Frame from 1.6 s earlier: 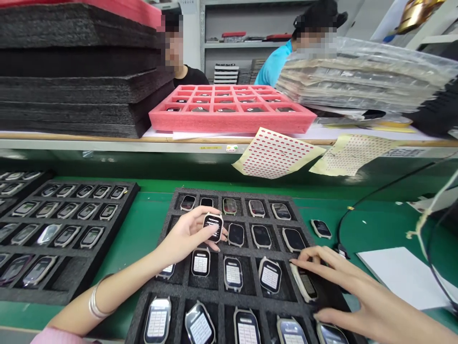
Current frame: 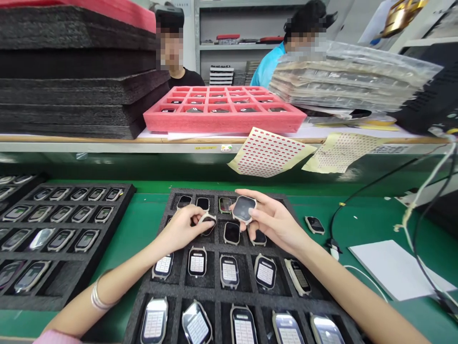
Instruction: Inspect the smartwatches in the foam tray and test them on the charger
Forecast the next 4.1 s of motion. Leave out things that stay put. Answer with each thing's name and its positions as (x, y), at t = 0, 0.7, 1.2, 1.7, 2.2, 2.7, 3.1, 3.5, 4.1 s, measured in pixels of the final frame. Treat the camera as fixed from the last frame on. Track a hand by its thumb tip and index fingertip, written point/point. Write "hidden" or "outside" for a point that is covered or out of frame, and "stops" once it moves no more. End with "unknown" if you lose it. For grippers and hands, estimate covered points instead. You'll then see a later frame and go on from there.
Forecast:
silver smartwatch: (244, 208) (240, 220) (239, 222) (240, 225) (242, 224) (241, 225) (240, 222) (244, 220) (245, 223)
silver smartwatch: (207, 224) (208, 218) (210, 221) (210, 223) (210, 220) (209, 218) (209, 216) (215, 218) (215, 219)
left hand: (214, 222)/(209, 223) (220, 222)/(221, 206) (218, 227)/(222, 208) (218, 228)/(222, 208) (218, 226)/(221, 208) (217, 224)/(221, 204) (219, 223)/(218, 202) (216, 213)/(218, 203) (223, 215)/(223, 204)
right hand: (247, 209)/(237, 190) (244, 218)/(228, 200) (245, 220)/(229, 202) (246, 223)/(229, 203) (247, 223)/(230, 202) (247, 225)/(230, 205) (246, 222)/(230, 203) (246, 215)/(234, 200) (245, 218)/(234, 200)

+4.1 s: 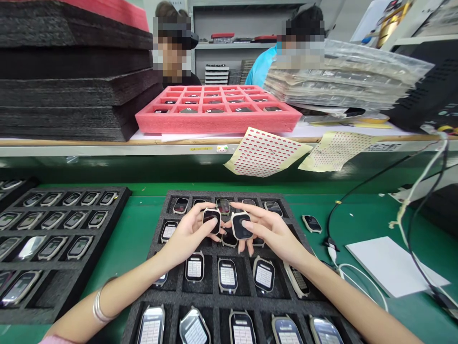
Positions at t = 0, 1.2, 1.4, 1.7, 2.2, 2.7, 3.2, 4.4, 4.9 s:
silver smartwatch: (242, 226) (240, 228) (240, 229) (240, 230) (240, 230) (243, 227) (241, 224) (256, 232) (288, 236)
silver smartwatch: (211, 222) (203, 222) (204, 226) (203, 224) (202, 224) (200, 223) (209, 221) (212, 222) (213, 224)
left hand: (219, 218)/(219, 206) (213, 228)/(216, 208) (213, 230)/(218, 210) (213, 228)/(216, 209) (211, 227)/(215, 208) (210, 226)/(212, 205) (216, 226)/(216, 205) (217, 224)/(220, 204) (220, 219)/(221, 210)
right hand: (242, 220)/(230, 201) (244, 232)/(229, 213) (244, 232)/(229, 214) (243, 234)/(229, 214) (243, 233)/(228, 214) (245, 231)/(230, 210) (243, 224)/(230, 210) (255, 247)/(244, 213) (287, 242)/(276, 222)

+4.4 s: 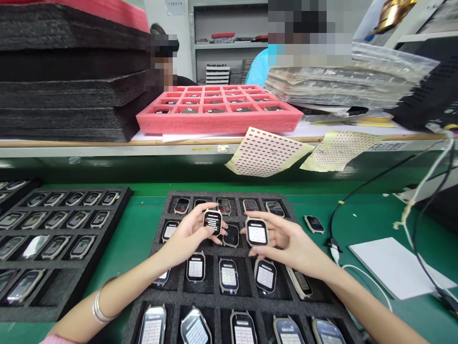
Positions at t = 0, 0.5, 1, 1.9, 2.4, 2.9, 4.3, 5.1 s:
silver smartwatch: (257, 232) (289, 237) hidden hidden hidden hidden hidden hidden
silver smartwatch: hidden (257, 236) (253, 236) (267, 218) (264, 212) (256, 218) (245, 225) (247, 228)
silver smartwatch: (231, 235) (231, 235) (231, 235) (238, 244) hidden hidden (219, 221) (219, 221)
left hand: (218, 224)/(221, 205) (221, 220)/(222, 210) (214, 221)/(214, 205) (236, 239)/(232, 242) unknown
right hand: (256, 248)/(245, 213) (288, 243)/(278, 223) (252, 238)/(251, 229) (268, 223)/(263, 213) (277, 221)/(252, 201) (273, 221)/(247, 198) (250, 225)/(235, 203) (253, 228)/(237, 210)

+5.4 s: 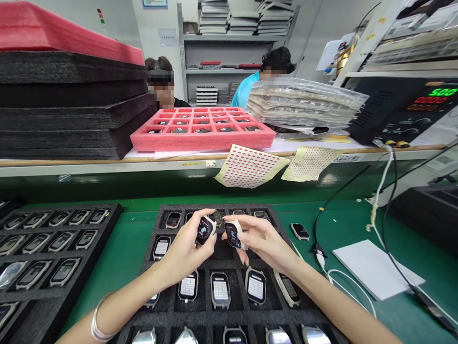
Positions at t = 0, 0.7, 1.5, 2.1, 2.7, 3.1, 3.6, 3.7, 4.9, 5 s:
left hand: (213, 235)/(216, 213) (212, 225)/(213, 213) (216, 232)/(212, 213) (214, 237)/(215, 217) (212, 240)/(217, 221) (210, 236)/(214, 219) (210, 237)/(215, 219) (210, 235)/(214, 218) (210, 230)/(215, 213) (208, 229)/(214, 213)
right hand: (238, 234)/(225, 217) (236, 222)/(225, 221) (236, 228)/(225, 208) (235, 238)/(223, 223) (236, 240)/(223, 226) (236, 239)/(223, 225) (237, 237)/(225, 223) (237, 238)/(226, 223) (237, 227)/(226, 215) (237, 227)/(226, 212)

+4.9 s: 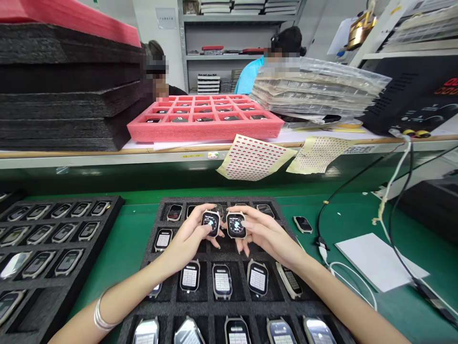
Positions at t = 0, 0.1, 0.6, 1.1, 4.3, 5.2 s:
silver smartwatch: (236, 226) (238, 226) (239, 226) (247, 232) (259, 265) (259, 265)
silver smartwatch: (265, 210) (265, 210) (265, 210) (265, 210) (255, 214) (259, 226)
right hand: (241, 221)/(229, 209) (241, 221)/(229, 206) (238, 224)/(229, 206) (246, 244)/(238, 219) (252, 218)/(234, 193) (253, 230)/(235, 214)

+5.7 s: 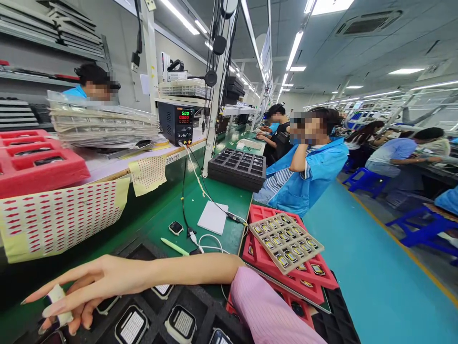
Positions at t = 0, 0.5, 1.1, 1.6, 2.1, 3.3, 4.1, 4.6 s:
silver smartwatch: (57, 306) (53, 309) (22, 329) (23, 338) (21, 343) (22, 327) (38, 321) (84, 286)
right hand: (56, 317)/(21, 312) (44, 319)/(10, 308) (21, 325)/outside (14, 342)/outside outside (17, 321)/outside (20, 328)/(9, 307) (83, 302)/(65, 272)

